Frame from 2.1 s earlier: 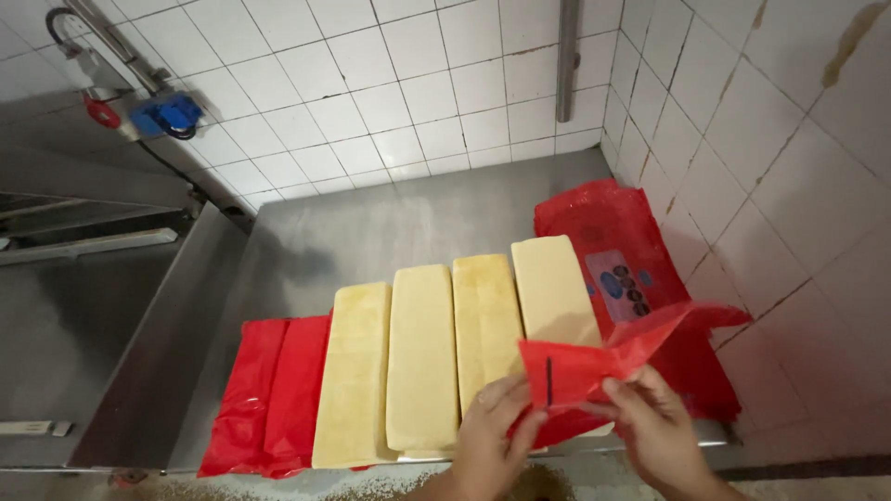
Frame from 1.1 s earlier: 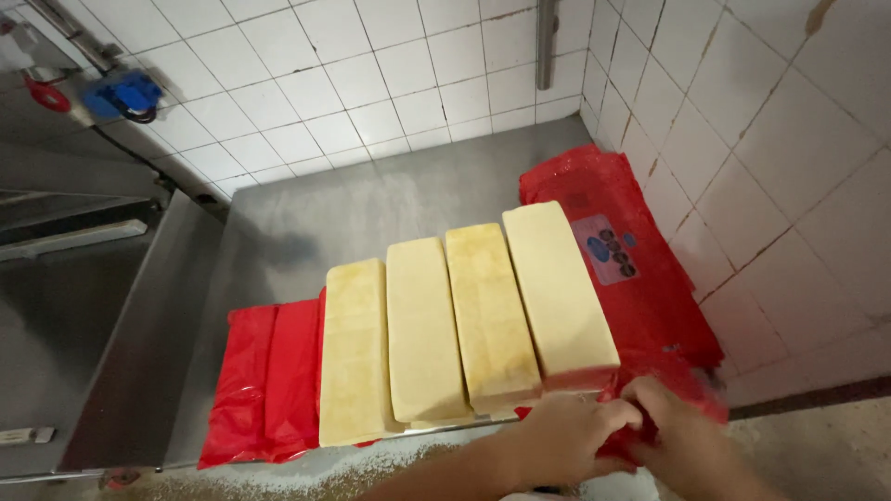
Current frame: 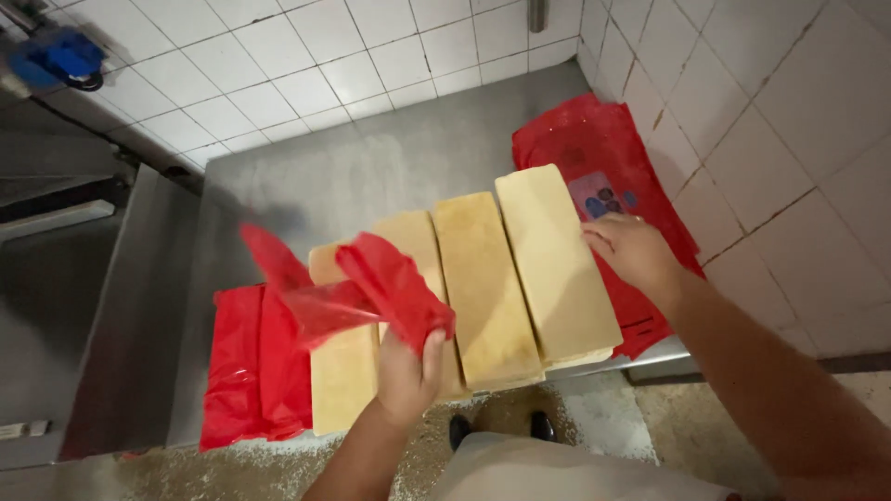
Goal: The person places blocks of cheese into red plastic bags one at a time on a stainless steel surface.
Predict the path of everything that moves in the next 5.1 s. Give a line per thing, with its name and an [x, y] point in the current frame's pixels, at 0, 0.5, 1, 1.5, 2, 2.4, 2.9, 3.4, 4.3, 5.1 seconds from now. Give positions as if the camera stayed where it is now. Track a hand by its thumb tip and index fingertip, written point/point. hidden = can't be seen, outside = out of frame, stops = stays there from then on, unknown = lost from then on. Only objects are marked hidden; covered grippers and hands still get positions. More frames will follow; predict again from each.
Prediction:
red plastic bag: [369, 292] [371, 316] [375, 315] [374, 315] [377, 315] [376, 317] [373, 318] [422, 305] [294, 196] [283, 171]
pale cheese block: [557, 264] [557, 264] [557, 264] [557, 264] [557, 264] [557, 264] [558, 263] [558, 351] [439, 202] [362, 285]
left hand: [443, 337]/[450, 327] [437, 349]/[445, 349] [437, 351]/[440, 352] [442, 352]/[439, 353] [438, 351]/[440, 352] [439, 351]/[443, 348] [448, 354]/[449, 349] [496, 311]/[529, 278] [380, 149]/[353, 146] [334, 199]/[321, 173]
right hand: [587, 238]/[584, 229] [588, 227]/[589, 229] [592, 233]/[589, 226] [582, 229]/[589, 230] [703, 362]/[678, 361] [618, 273]/[607, 282] [581, 297]/[580, 285] [619, 398]/[615, 281] [498, 185]/[496, 177] [542, 399]/[519, 379]

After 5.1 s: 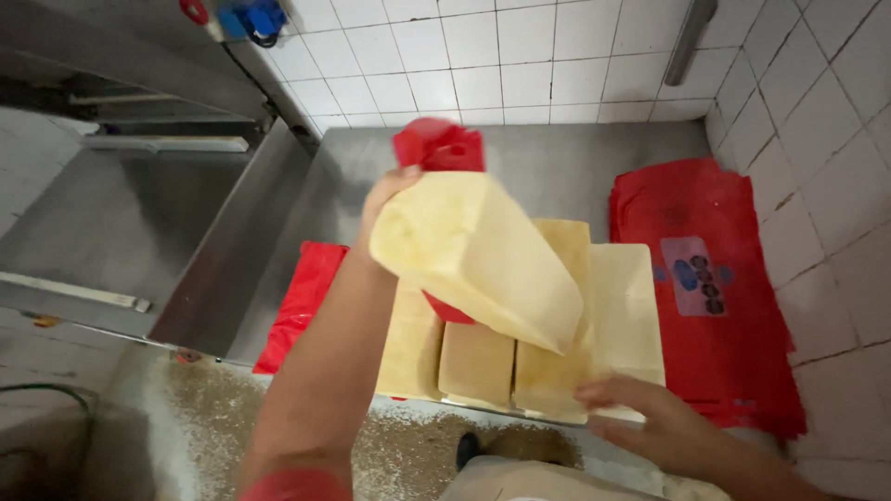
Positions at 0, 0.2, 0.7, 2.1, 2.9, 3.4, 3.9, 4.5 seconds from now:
red plastic bag: [439, 147] [430, 155] [558, 163] [604, 239] [595, 249] [322, 249] [187, 308] [270, 298]
pale cheese block: [476, 260] [477, 264] [586, 280] [572, 281] hidden hidden hidden hidden
left hand: [480, 181]/[461, 159] [464, 199]/[458, 176] [585, 218]/[567, 207] [494, 349]/[505, 311] [550, 350]/[539, 242] [322, 301]/[329, 251] [196, 317]/[223, 311] [280, 315]/[265, 308]
right hand: [592, 424]/[572, 399] [627, 415]/[610, 395] [590, 162]/[583, 120] [604, 356]/[594, 310] [577, 352]/[591, 298] [376, 318]/[377, 297] [212, 340]/[222, 335] [311, 335]/[312, 328]

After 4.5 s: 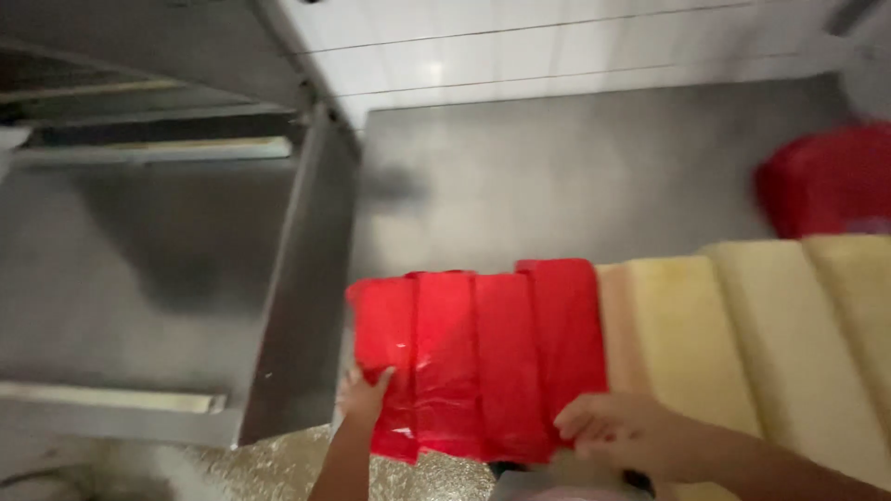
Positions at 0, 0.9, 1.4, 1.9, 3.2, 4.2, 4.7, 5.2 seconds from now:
red plastic bag: [384, 355] [430, 377] stops
red plastic bag: hidden [878, 274] outside outside outside [755, 367] [781, 253] [815, 199]
yellow cheese block: [856, 313] [856, 313] [856, 313] [856, 313] [856, 313] outside outside outside
left hand: [395, 371]/[362, 361] [781, 498]/[751, 472] outside outside outside outside outside outside
right hand: [585, 448]/[564, 429] [884, 378]/[889, 366] outside outside outside outside outside outside

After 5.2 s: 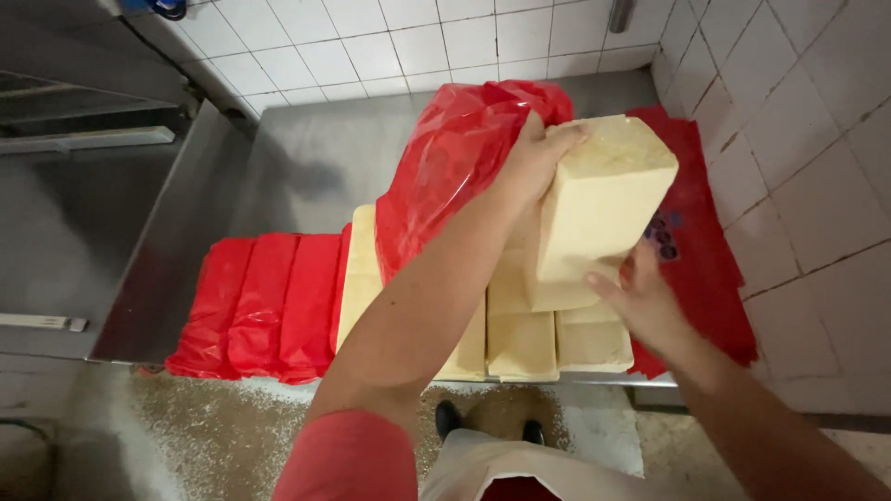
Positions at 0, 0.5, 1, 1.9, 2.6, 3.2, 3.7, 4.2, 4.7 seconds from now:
red plastic bag: [452, 160] [447, 181] [444, 186] [438, 185] [465, 200] [634, 200] [626, 196] [635, 221] [601, 246]
yellow cheese block: [599, 209] [604, 206] [570, 211] [517, 263] [557, 318] [631, 299] [609, 269] hidden hidden
left hand: [590, 132]/[565, 127] [608, 146]/[575, 138] [587, 146]/[561, 144] [480, 197]/[491, 181] [520, 272]/[531, 247] [588, 259]/[558, 237] [513, 318]/[515, 318] [600, 313]/[586, 228] [527, 334]/[550, 257]
right hand: [585, 274]/[631, 227] [624, 249]/[665, 168] [617, 226]/[627, 172] [657, 352]/[637, 342] [594, 230]/[563, 162] [693, 289]/[676, 257] [658, 304]/[673, 300] [624, 310]/[625, 254] [641, 332]/[634, 308]

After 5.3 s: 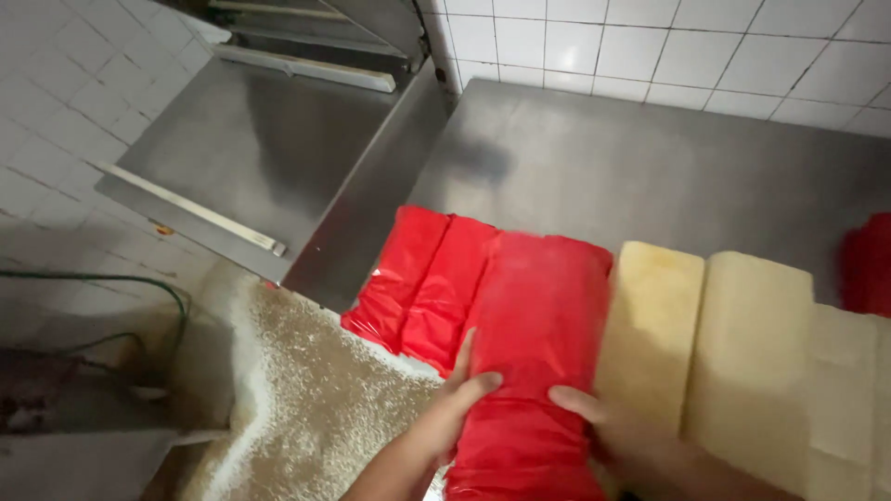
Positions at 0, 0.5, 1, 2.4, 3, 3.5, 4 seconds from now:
red plastic bag: [532, 355] [542, 325] stops
red plastic bag: [867, 264] [867, 264] [867, 264] outside outside outside [713, 486]
left hand: [501, 375]/[478, 327] [524, 333]/[523, 304] [540, 326]/[523, 297] outside outside outside outside
right hand: [546, 396]/[515, 385] [578, 443]/[560, 403] outside outside outside outside outside

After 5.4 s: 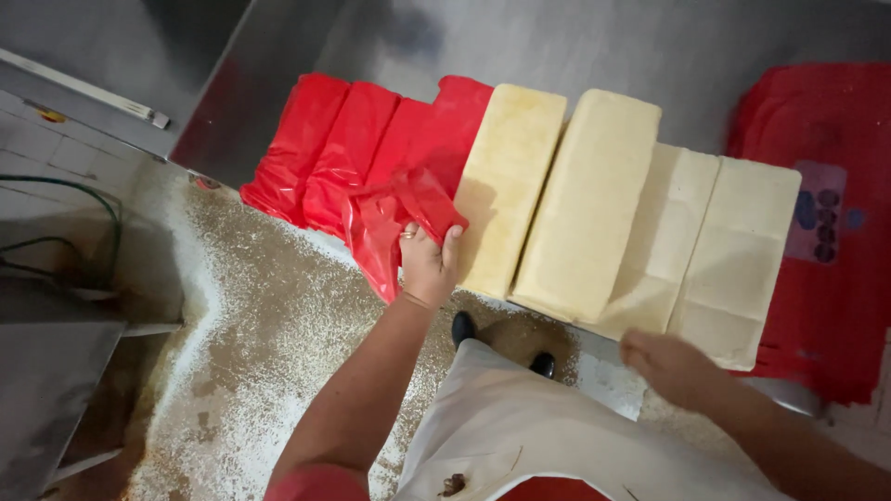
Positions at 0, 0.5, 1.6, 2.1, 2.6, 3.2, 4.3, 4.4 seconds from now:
red plastic bag: [401, 223] [397, 224] [396, 223] [407, 211] [525, 143] [569, 57] [547, 90] [531, 94]
pale cheese block: [588, 206] [588, 206] [585, 207] [583, 203] [672, 178] [658, 146] [612, 186] [605, 181]
left hand: [458, 228]/[458, 234] [457, 224]/[456, 235] [453, 221]/[457, 225] [486, 251]/[483, 250] [649, 141]/[635, 126] [677, 39]/[653, 30] [558, 130]/[578, 108] [557, 126]/[562, 107]
right hand: [627, 351]/[631, 358] [578, 302]/[580, 298] [640, 255]/[623, 241] [601, 218]/[612, 211] [750, 286]/[712, 260] [707, 294]/[713, 273] [747, 340]/[748, 354] [739, 375]/[746, 399]

